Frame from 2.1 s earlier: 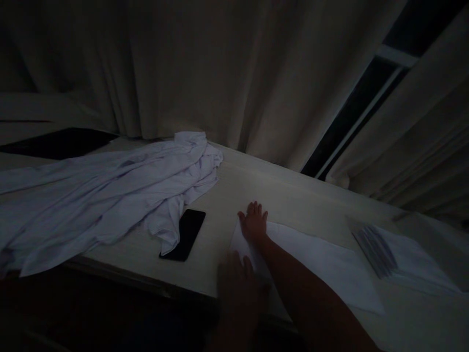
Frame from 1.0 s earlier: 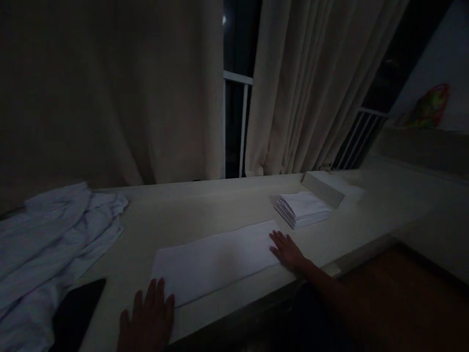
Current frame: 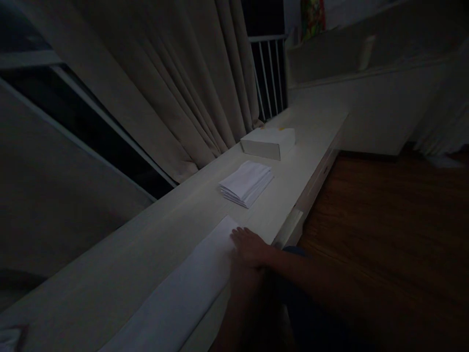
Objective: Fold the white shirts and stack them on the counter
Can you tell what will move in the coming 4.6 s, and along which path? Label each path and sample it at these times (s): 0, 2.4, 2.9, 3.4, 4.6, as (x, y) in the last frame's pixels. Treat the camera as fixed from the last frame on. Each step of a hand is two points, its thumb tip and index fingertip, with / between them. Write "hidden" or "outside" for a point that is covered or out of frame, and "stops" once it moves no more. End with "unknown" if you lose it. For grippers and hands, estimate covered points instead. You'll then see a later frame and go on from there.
white shirt folded into a rectangle: (183, 298) outside (176, 332) (182, 325) (185, 317)
right hand: (230, 256)/(231, 237) (253, 253)/(253, 249) (225, 234)/(229, 232) (245, 243)/(242, 231) (215, 280)/(212, 259)

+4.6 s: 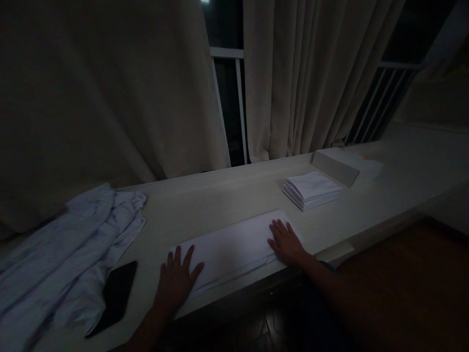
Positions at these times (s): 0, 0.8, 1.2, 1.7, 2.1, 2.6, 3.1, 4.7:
left hand: (200, 266)/(191, 247) (199, 267)/(191, 248) (201, 260)/(190, 245) (194, 254)/(181, 242) (233, 271)/(239, 254) (236, 279)/(244, 262) (232, 285)/(239, 268) (229, 243)/(227, 231)
right hand: (268, 241)/(268, 227) (247, 233)/(253, 220) (271, 224)/(278, 213) (271, 224)/(279, 212) (272, 223)/(279, 211) (250, 258)/(248, 242) (263, 257)/(262, 239) (230, 244)/(230, 231)

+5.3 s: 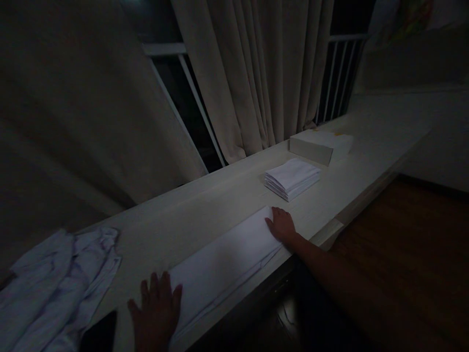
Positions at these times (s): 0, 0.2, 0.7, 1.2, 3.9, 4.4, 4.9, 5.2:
white shirt folded into a rectangle: (224, 268) (228, 263) (228, 265) (234, 257) (214, 275) (215, 270) (224, 268) (222, 269)
left hand: (177, 289)/(168, 274) (210, 272)/(208, 255) (232, 261)/(226, 246) (229, 247)/(225, 238) (236, 298)/(236, 296) (197, 293)/(187, 281) (208, 288)/(198, 270) (211, 288)/(198, 269)
right hand: (267, 218)/(272, 208) (269, 218)/(278, 212) (270, 220)/(273, 218) (270, 212)/(271, 205) (259, 273)/(246, 254) (257, 272)/(246, 248) (265, 265)/(253, 248) (243, 271)/(239, 249)

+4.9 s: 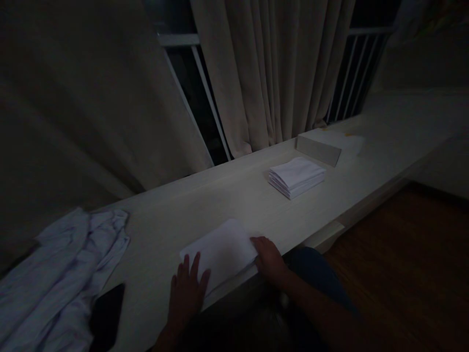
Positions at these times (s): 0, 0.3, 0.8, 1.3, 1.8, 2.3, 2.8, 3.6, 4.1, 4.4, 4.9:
right hand: (261, 257)/(251, 240) (240, 261)/(237, 239) (227, 265)/(229, 241) (235, 216)/(238, 220) (230, 212)/(238, 222) (238, 222)/(249, 232) (237, 228)/(243, 226) (238, 220)/(243, 226) (239, 233)/(248, 238) (241, 234)/(248, 239) (245, 249)/(249, 242)

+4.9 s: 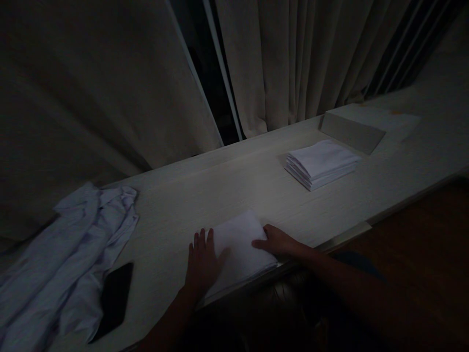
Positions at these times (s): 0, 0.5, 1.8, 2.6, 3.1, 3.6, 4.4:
right hand: (256, 246)/(261, 237) (259, 248)/(263, 227) (249, 207)/(249, 210) (249, 209)/(249, 206) (250, 215)/(253, 208) (250, 219)/(252, 210) (250, 212)/(248, 213)

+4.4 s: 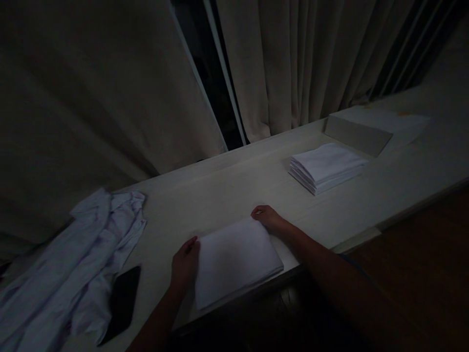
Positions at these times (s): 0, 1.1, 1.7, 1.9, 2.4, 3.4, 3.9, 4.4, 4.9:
white shirt folded into a rectangle: (235, 261) (240, 258) (241, 294) (241, 287) (245, 249) (243, 252) (244, 253) (247, 243) (247, 242)
left hand: (201, 242)/(199, 238) (230, 297)/(227, 267) (190, 313)/(196, 292) (190, 259)/(190, 247) (211, 249)/(204, 240) (216, 275)/(216, 285) (208, 271)/(208, 274) (245, 261)/(241, 238) (249, 267)/(240, 240)
right hand: (254, 217)/(252, 218) (272, 289)/(259, 259) (293, 287)/(283, 273) (269, 228)/(270, 223) (274, 216)/(278, 208) (291, 256)/(284, 240) (296, 259)/(290, 240) (256, 238)/(256, 218) (257, 241)/(258, 220)

